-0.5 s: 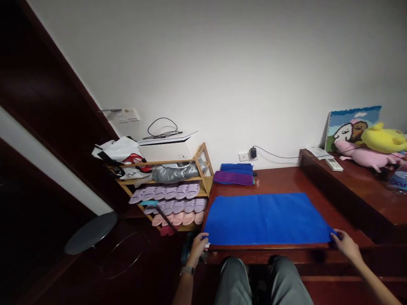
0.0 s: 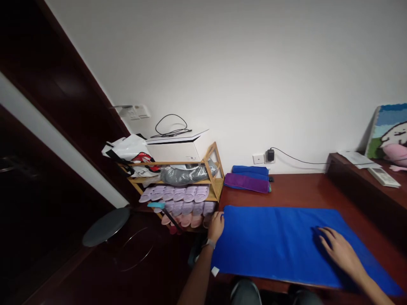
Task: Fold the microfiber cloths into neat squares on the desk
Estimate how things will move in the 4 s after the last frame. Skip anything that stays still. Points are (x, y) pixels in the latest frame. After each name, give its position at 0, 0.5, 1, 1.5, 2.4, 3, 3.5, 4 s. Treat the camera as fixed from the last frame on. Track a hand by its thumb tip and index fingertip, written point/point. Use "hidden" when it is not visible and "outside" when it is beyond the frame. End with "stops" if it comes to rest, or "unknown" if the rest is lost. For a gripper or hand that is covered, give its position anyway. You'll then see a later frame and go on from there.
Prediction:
large blue microfiber cloth: (293, 244) (283, 236) stops
left hand: (221, 216)/(225, 213) (224, 208)/(228, 207) (231, 211)/(233, 205) (233, 214)/(232, 205) (232, 213)/(230, 204) stops
right hand: (322, 238)/(320, 230) (310, 237)/(309, 225) (310, 235)/(309, 225) (239, 215)/(240, 206) (324, 216)/(326, 207) (239, 214)/(238, 204) (326, 214)/(328, 206) unknown

